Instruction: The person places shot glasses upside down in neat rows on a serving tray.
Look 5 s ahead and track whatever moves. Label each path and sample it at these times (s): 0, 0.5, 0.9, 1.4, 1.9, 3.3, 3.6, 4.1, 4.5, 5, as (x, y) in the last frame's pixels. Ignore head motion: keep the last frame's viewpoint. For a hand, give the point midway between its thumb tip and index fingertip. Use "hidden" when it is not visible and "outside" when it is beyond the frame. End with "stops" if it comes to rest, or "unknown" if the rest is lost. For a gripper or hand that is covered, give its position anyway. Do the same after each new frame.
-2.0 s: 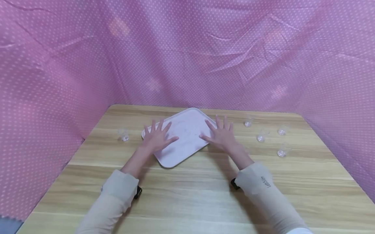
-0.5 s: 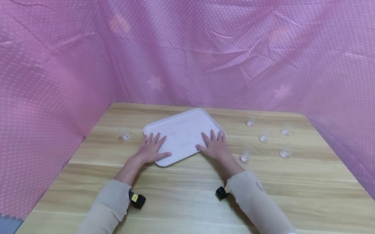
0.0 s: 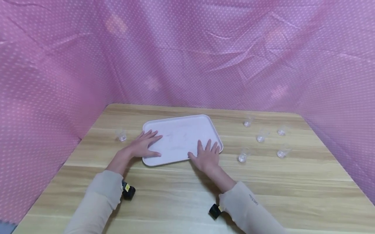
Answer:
right hand: (192, 146) (203, 136) (204, 139) (201, 144) (200, 145) (210, 138) stops

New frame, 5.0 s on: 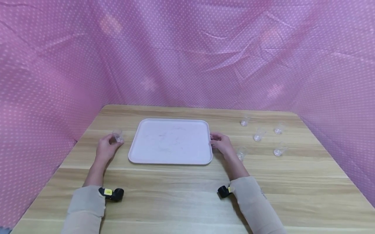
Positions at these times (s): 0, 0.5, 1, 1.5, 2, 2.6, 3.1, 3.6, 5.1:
clear shot glass: (118, 136) (121, 133) (128, 129) (135, 127) (139, 128) (142, 129) (142, 133) stops
left hand: (118, 138) (121, 135) (127, 130) (131, 128) (133, 126) (137, 125) (140, 127) (139, 129) (131, 138)

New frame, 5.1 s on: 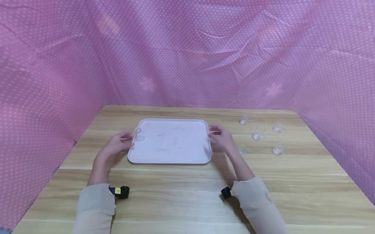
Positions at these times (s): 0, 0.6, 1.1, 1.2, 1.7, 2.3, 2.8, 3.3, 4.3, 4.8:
clear shot glass: (242, 151) (242, 151) (242, 151) (240, 153) (241, 153) (241, 154) (241, 154) (240, 155) (210, 135) (188, 129)
right hand: (208, 130) (238, 137) (237, 150) (237, 151) (235, 155) (235, 157) (235, 157) (235, 157) (206, 139) (185, 134)

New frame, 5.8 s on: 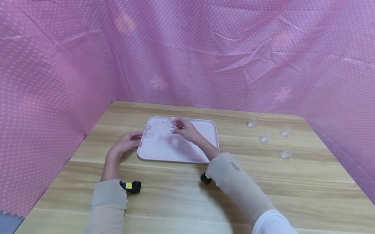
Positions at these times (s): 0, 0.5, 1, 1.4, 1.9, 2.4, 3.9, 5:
clear shot glass: (170, 124) (168, 124) (163, 126) (160, 128) (158, 131) stops
right hand: (170, 127) (170, 125) (163, 123) (156, 124) (153, 126) (153, 127) (252, 117) (267, 136)

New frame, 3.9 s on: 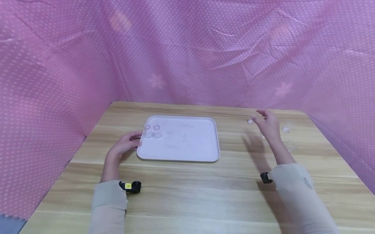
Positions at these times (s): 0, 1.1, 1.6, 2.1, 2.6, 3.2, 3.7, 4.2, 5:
clear shot glass: (265, 134) (265, 134) (266, 133) (265, 134) (257, 129) (236, 121) (214, 118) (195, 119) (176, 122)
right hand: (251, 114) (267, 133) (264, 135) (262, 136) (252, 130) (232, 123) (211, 120) (192, 121) (177, 124)

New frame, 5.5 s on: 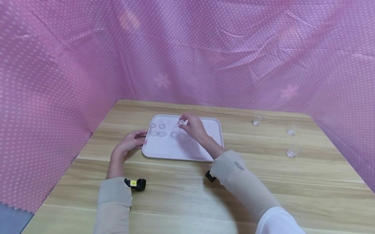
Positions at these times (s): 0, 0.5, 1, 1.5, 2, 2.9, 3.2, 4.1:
right hand: (177, 123) (169, 125) (168, 126) (170, 124) (196, 119) (269, 121) (288, 131) (292, 146)

